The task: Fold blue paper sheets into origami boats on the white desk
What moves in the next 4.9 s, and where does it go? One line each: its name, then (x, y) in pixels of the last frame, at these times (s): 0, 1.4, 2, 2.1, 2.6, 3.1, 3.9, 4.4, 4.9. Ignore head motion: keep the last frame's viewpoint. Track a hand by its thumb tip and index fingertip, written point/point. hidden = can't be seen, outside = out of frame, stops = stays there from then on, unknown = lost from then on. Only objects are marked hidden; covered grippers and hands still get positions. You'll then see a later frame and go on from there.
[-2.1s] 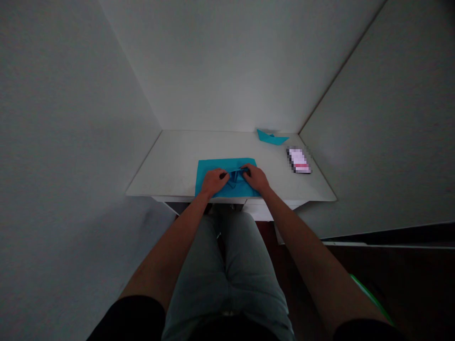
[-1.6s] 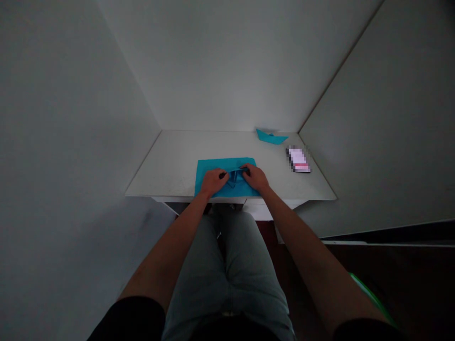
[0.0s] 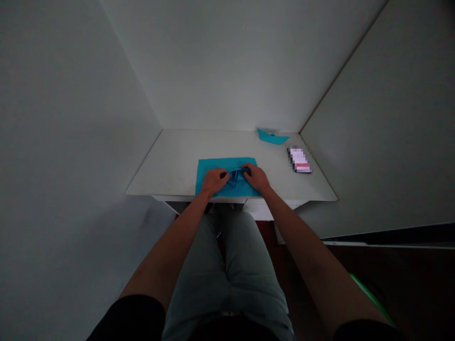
blue origami paper boat: (237, 174) (237, 175) (246, 173) (247, 172) (246, 169) (246, 167) (251, 165) (247, 160) (239, 167)
left hand: (228, 173)/(228, 177) (228, 173)/(228, 178) (232, 174)/(230, 178) (235, 178)/(232, 177) (244, 175)/(238, 165) (233, 160)/(236, 160) (241, 169)/(244, 156) (241, 159)/(239, 160) (231, 160)/(230, 168)
right hand: (244, 173)/(241, 168) (244, 171)/(242, 168) (251, 165)/(253, 157) (251, 165)/(254, 157) (253, 162)/(253, 158) (255, 166)/(253, 160) (263, 161)/(255, 158) (250, 165)/(255, 156) (251, 164)/(252, 158)

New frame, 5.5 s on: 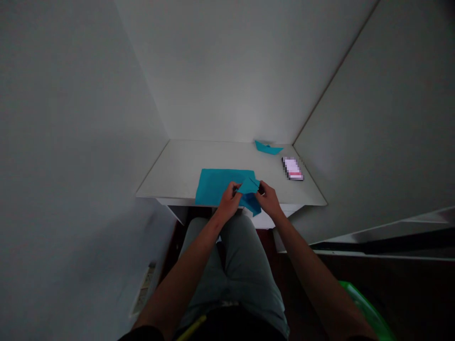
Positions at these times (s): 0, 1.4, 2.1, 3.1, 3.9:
blue origami paper boat: (249, 192) (226, 218) (224, 223) (219, 207) (220, 205)
left hand: (243, 188)/(242, 188) (217, 197)/(222, 195) (209, 198)/(209, 211) (206, 195)/(207, 204) (204, 193)/(201, 202)
right hand: (250, 189)/(253, 191) (224, 203)/(228, 199) (258, 198)/(261, 203) (248, 204)/(247, 209) (251, 201)/(248, 205)

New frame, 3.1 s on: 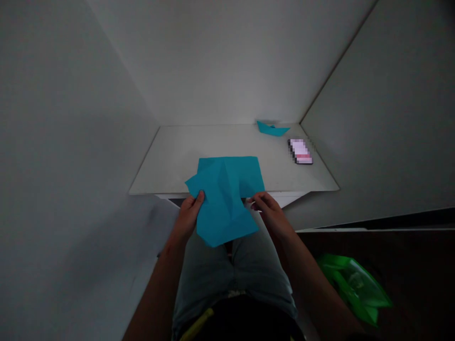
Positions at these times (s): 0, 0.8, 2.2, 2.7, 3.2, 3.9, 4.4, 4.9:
blue origami paper boat: (221, 203) (222, 201) (170, 167) stops
stack of blue paper sheets: (232, 173) (232, 178) (178, 162) (175, 160) stops
blue origami paper boat: (272, 130) (272, 130) (272, 130) (272, 130) (272, 130) (237, 139) (241, 138) (242, 139)
left hand: (205, 191)/(208, 199) (203, 188)/(201, 196) (191, 165)/(183, 157) (187, 162)/(181, 155) (209, 150)/(204, 144) (241, 128)/(240, 126) (237, 124)/(239, 130) (242, 131)/(243, 127)
right hand: (254, 197)/(252, 201) (256, 194)/(253, 197) (266, 161)/(269, 154) (265, 141)/(273, 128) (267, 139)/(269, 133) (237, 133)/(241, 139) (238, 129)/(242, 134) (237, 133)/(242, 133)

